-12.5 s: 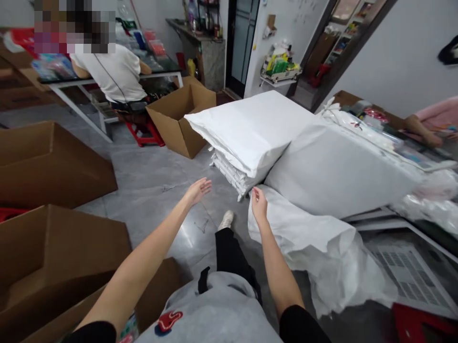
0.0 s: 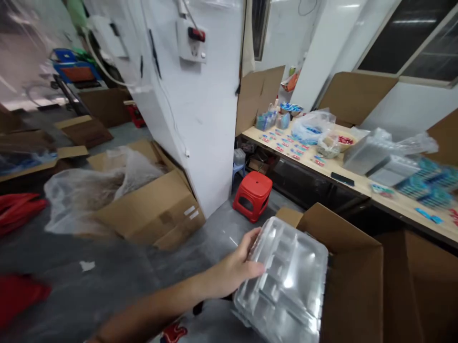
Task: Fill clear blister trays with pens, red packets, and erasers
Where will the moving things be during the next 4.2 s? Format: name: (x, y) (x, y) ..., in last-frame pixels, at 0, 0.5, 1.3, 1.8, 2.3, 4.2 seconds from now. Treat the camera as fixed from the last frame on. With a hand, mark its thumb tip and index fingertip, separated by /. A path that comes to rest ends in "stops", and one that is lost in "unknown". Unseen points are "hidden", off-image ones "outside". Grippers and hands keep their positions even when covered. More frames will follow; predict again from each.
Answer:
tall stack of clear blister trays: (283, 278) (263, 174) (247, 120) (250, 119) (254, 114) hidden
left hand: (266, 267)/(264, 229) (254, 154)/(254, 151) (251, 105)/(252, 104) (254, 104)/(254, 103) (257, 96)/(256, 98) (244, 328)/(241, 322)

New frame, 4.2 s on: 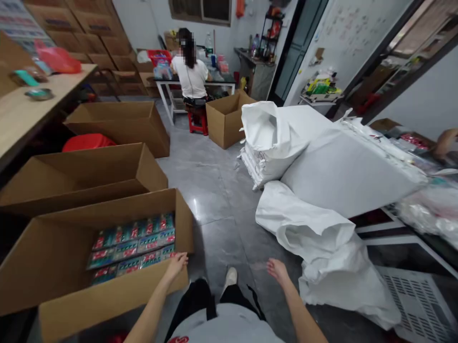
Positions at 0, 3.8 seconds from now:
left hand: (188, 255)/(189, 257) outside

